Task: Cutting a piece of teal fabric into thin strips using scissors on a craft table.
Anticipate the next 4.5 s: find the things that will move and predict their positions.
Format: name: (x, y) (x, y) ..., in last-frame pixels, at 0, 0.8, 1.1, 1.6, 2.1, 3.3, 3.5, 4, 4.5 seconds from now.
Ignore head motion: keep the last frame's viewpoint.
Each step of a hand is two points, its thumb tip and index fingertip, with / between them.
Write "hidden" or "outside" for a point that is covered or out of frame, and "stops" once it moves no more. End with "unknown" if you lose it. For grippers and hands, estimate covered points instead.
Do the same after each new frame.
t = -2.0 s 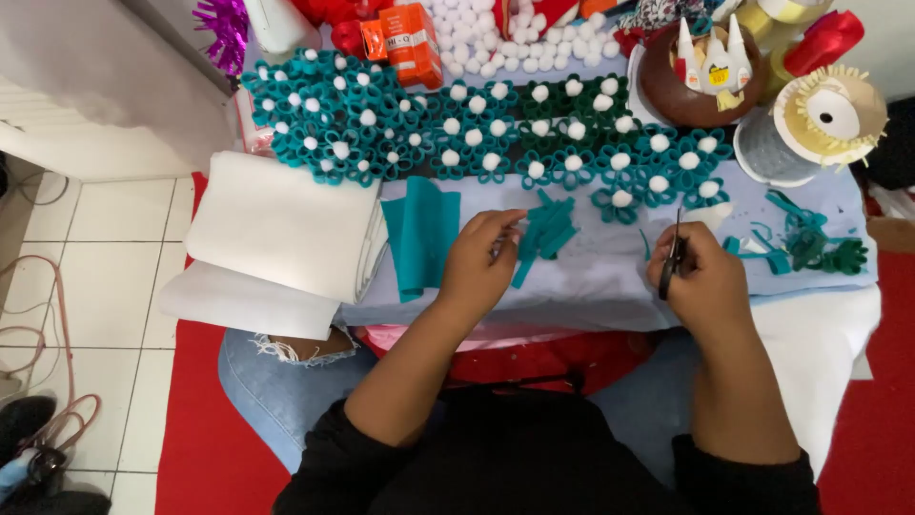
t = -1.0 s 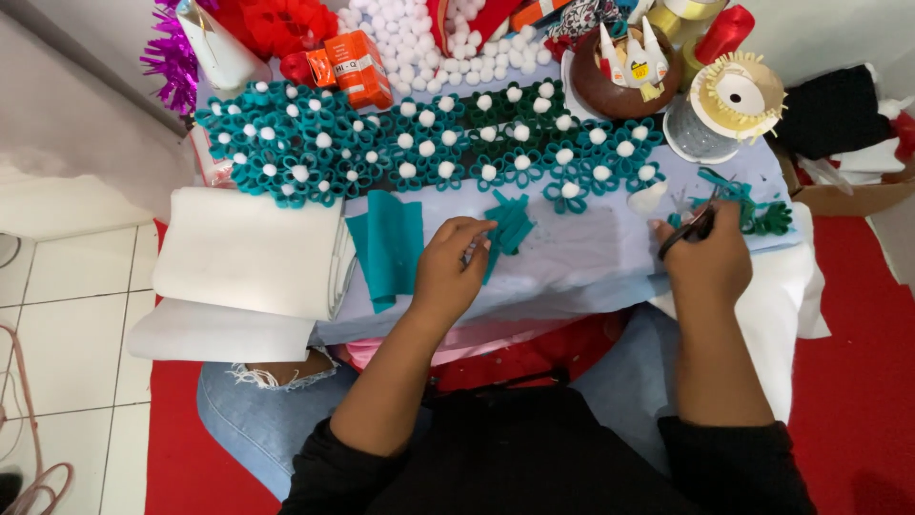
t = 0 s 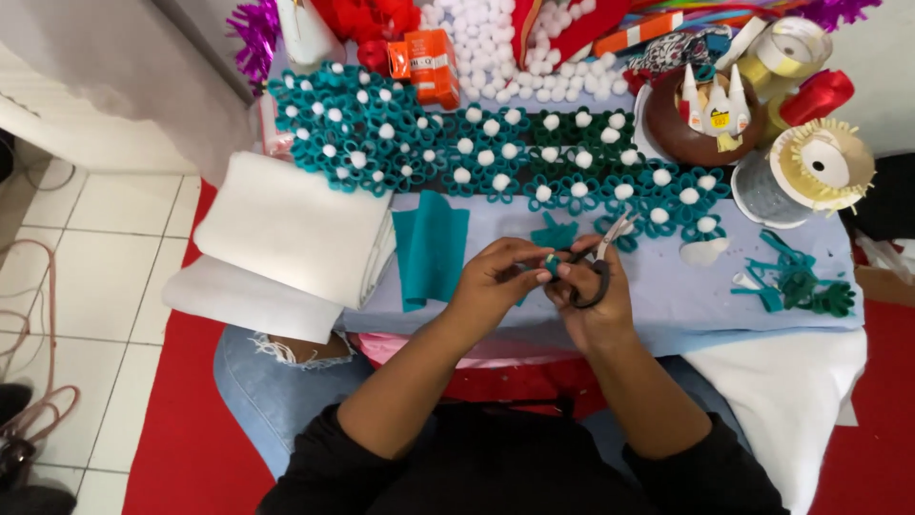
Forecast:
black-handled scissors: (596, 257) (604, 268) (602, 268) (601, 271) (603, 265) (590, 271) (597, 266) (621, 247) (615, 250)
large teal fabric sheet: (429, 248) (429, 248) (429, 248) (429, 248) (429, 248) (429, 248) (429, 248) (429, 248) (441, 225)
small folded teal fabric piece: (552, 265) (557, 270) (557, 270) (556, 271) (559, 276) (561, 297) (560, 291) (515, 250) (519, 255)
left hand: (551, 273)/(548, 247) (550, 268)/(552, 258) (550, 269)/(552, 259) (552, 272)/(551, 266) (554, 280)/(555, 271) (563, 295)/(563, 286) (559, 286)/(559, 280) (526, 254)/(518, 240) (451, 234)/(448, 206)
right hand: (557, 265)/(576, 248) (562, 264)/(584, 253) (560, 264)/(580, 256) (557, 266)/(580, 258) (560, 270)/(580, 252) (564, 301)/(566, 264) (563, 288)/(570, 257) (580, 255)/(602, 235) (581, 252)/(595, 238)

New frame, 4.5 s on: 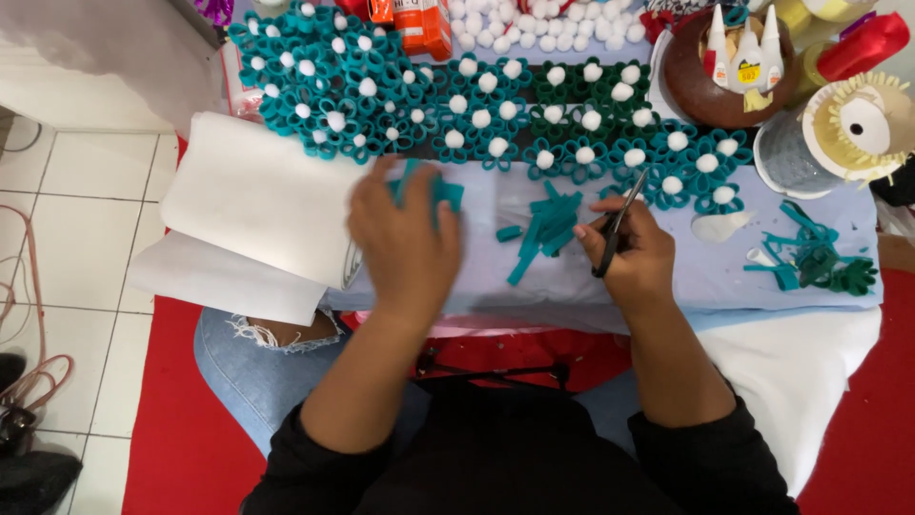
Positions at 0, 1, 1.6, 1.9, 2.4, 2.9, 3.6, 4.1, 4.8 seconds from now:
black-handled scissors: (618, 225) (649, 237) (692, 210) (663, 217) (652, 215) (640, 225) (609, 233) (586, 231) (605, 239)
large teal fabric sheet: (426, 193) (587, 267) (568, 234) (544, 235) (536, 221) (523, 216) (452, 187) (471, 191) (510, 208)
left hand: (436, 206)/(431, 174) (537, 252)/(526, 198) (483, 216)/(487, 205) (490, 217)/(499, 194) (491, 210)/(500, 194) (485, 213)/(493, 188) (420, 182)/(420, 151) (463, 194)/(448, 155) (504, 214)/(480, 172)
right hand: (581, 225)/(596, 210) (590, 267)/(582, 227) (636, 228)/(670, 206) (604, 224)/(634, 215) (598, 225)/(626, 207) (588, 237)/(612, 217) (580, 239)/(590, 222) (577, 226)/(589, 204) (553, 246)/(580, 221)

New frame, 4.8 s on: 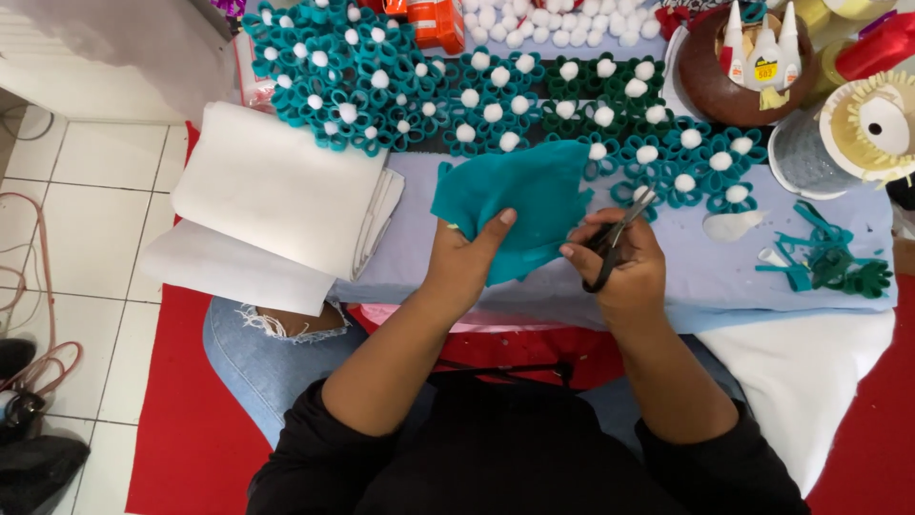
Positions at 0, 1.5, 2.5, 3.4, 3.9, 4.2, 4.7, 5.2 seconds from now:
black-handled scissors: (613, 239) (620, 244) (637, 237) (568, 287) (566, 284) (569, 281) (563, 283) (552, 284)
large teal fabric sheet: (518, 206) (531, 217) (506, 200) (521, 200) (515, 196) (513, 190) (514, 191) (506, 178)
left hand: (512, 212)/(489, 169) (533, 248)/(507, 164) (509, 240)/(481, 170) (532, 241)/(492, 175) (536, 231)/(488, 167) (522, 235)/(486, 172) (478, 200)/(467, 165) (502, 212)/(477, 166)
right hand: (560, 245)/(588, 220) (568, 245)/(594, 222) (604, 228)/(627, 213) (542, 315)/(555, 293) (542, 312)/(552, 291) (547, 305)/(554, 286) (539, 307)/(546, 284) (523, 303)/(533, 288)

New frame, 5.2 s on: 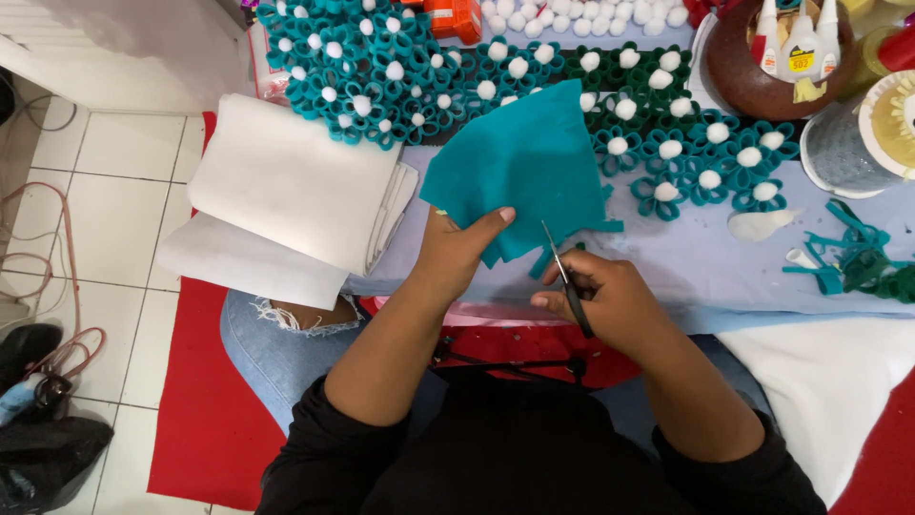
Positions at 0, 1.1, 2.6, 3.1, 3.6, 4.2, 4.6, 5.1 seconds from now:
black-handled scissors: (566, 280) (565, 278) (587, 289) (597, 300) (591, 297) (587, 294) stops
large teal fabric sheet: (520, 172) (523, 177) (508, 236) (516, 267) (519, 261) stops
left hand: (515, 207)/(490, 159) (522, 217)/(500, 165) (453, 229)/(477, 185) (502, 269)/(528, 233) (505, 273)/(534, 226) (506, 273)/(535, 225) (515, 277)/(544, 228) (513, 276)/(543, 224)
right hand: (536, 299)/(546, 284) (533, 297)/(545, 277) (570, 315)/(588, 296) (587, 334)/(594, 316) (561, 336)/(599, 317) (565, 333)/(601, 319) (568, 330)/(602, 315) (568, 326)/(584, 309)

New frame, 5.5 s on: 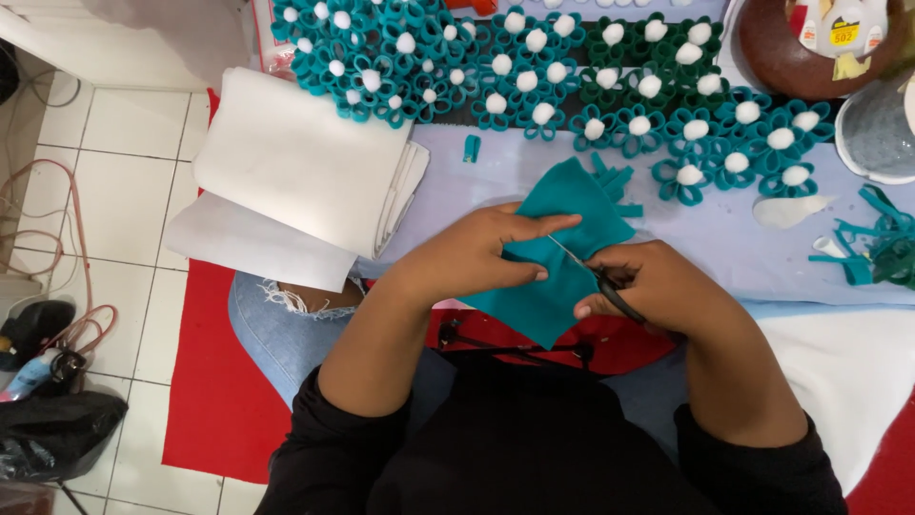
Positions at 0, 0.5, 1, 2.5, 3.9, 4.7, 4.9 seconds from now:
black-handled scissors: (596, 278) (599, 280) (592, 279) (586, 286) (659, 223) (600, 247) (612, 243)
large teal fabric sheet: (549, 256) (551, 261) (552, 268) (540, 286) (430, 232) stops
narrow teal fabric rectangle: hidden hidden hidden hidden (488, 140) (529, 183) (522, 177)
left hand: (545, 271)/(582, 215) (541, 278)/(580, 206) (550, 283)/(588, 216) (547, 280)/(583, 235) (484, 177)/(493, 153) (560, 209)/(547, 140) (540, 210)/(547, 137)
right hand: (576, 311)/(582, 289) (583, 315)/(587, 290) (574, 310)/(574, 290) (564, 310)/(564, 291) (604, 238)/(629, 198) (557, 266)/(575, 238) (569, 261)/(584, 226)

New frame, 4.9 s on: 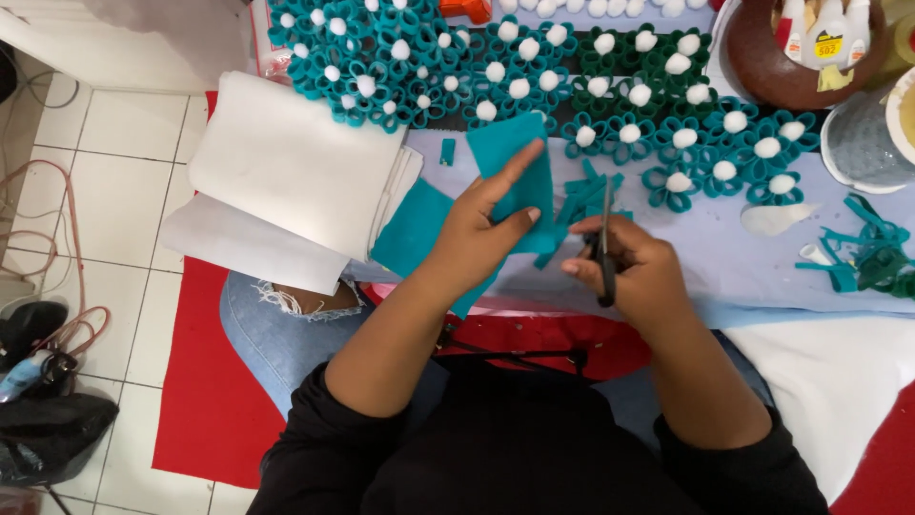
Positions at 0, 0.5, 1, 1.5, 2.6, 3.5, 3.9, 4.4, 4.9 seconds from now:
black-handled scissors: (603, 246) (660, 228) (642, 226) (607, 251) (574, 273) (575, 273) (570, 273) (577, 270) (575, 264)
narrow teal fabric rectangle: (515, 179) (584, 272) (548, 195) (524, 172) (519, 165) (489, 151) (496, 153) (518, 163) (514, 158)
left hand: (533, 212)/(539, 140) (563, 308)/(588, 187) (483, 164)/(490, 136) (550, 215)/(529, 135) (535, 214)/(525, 134) (511, 171)/(515, 134) (542, 194)/(513, 117) (553, 216)/(531, 129) (549, 212)/(525, 123)
right hand: (561, 264)/(576, 229) (611, 231)/(642, 202) (593, 234)/(623, 217) (558, 260)/(583, 238) (537, 284)/(556, 269) (543, 295)/(555, 272) (538, 284)/(555, 271) (542, 282)/(557, 270) (542, 276)/(558, 268)

